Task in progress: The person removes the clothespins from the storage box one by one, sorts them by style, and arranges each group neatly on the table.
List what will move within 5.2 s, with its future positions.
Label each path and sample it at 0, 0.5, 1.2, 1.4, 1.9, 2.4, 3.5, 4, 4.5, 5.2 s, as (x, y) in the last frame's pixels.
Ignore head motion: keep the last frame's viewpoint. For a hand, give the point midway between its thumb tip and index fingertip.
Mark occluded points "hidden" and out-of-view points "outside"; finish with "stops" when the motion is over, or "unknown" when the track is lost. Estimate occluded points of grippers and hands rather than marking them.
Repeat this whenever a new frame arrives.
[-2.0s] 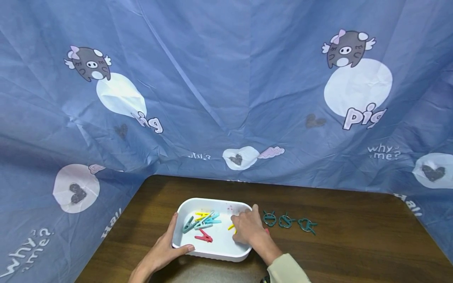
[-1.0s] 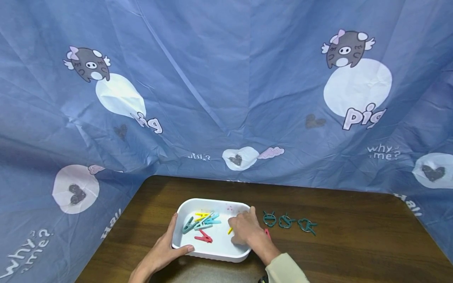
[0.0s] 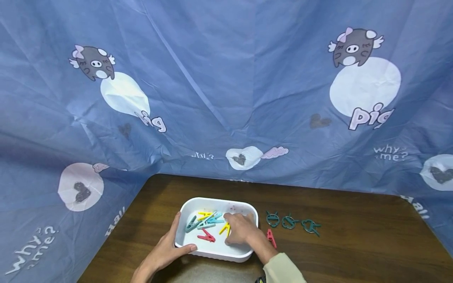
yellow clothespin: (226, 229) (226, 229) (227, 228) (227, 228) (225, 225) (225, 223) (239, 219) (253, 217) (268, 219) (283, 232)
right hand: (223, 226) (223, 227) (223, 227) (223, 226) (222, 225) (222, 221) (234, 218) (246, 217) (261, 219) (275, 231)

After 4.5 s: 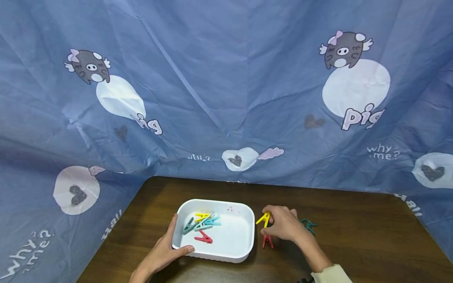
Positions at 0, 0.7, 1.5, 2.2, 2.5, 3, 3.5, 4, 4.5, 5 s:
yellow clothespin: (264, 219) (279, 231) (282, 239) stops
right hand: (258, 219) (272, 231) (275, 237) (276, 239) (275, 239) (274, 237) (265, 223) (252, 214) (240, 213) (228, 217)

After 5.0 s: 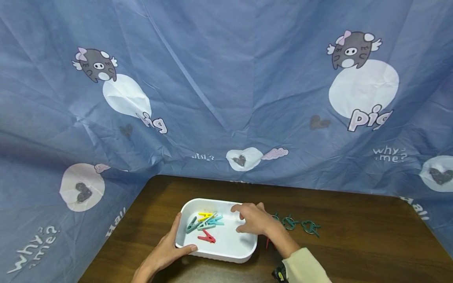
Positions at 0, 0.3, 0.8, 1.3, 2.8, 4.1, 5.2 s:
red clothespin: (207, 237) (207, 237) (207, 237) (207, 237) (205, 238) (207, 233) (228, 216)
right hand: (231, 217) (227, 219) (219, 225) (210, 230) (204, 239) (207, 236) (225, 217)

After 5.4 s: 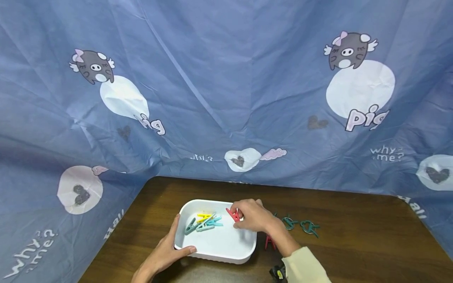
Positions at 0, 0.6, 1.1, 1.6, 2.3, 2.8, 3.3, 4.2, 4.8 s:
red clothespin: (234, 215) (259, 212) (273, 215) (288, 222) (296, 234) (297, 240) stops
right hand: (230, 216) (254, 212) (267, 215) (281, 224) (288, 236) (290, 241) (291, 243) (290, 239) (280, 227)

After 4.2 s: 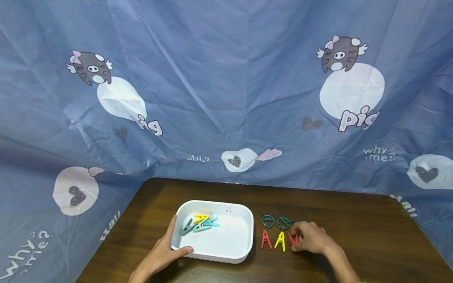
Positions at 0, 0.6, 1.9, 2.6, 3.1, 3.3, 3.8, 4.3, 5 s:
right hand: (286, 238) (276, 226) (241, 217) (227, 214) (219, 216) (217, 217) (215, 218) (214, 218) (212, 220)

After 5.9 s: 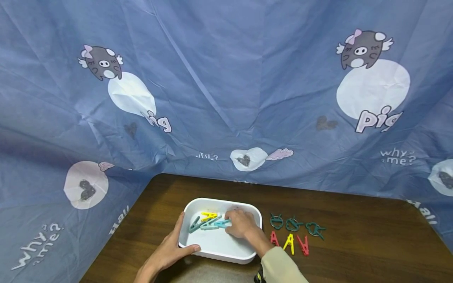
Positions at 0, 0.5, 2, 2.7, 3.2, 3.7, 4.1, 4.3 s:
light blue clothespin: (223, 223) (224, 223) (227, 221) (230, 217) (234, 215) (243, 213) (248, 212) (250, 211)
right hand: (225, 221) (226, 221) (228, 218) (230, 213) (234, 211) (242, 210) (247, 208) (249, 208)

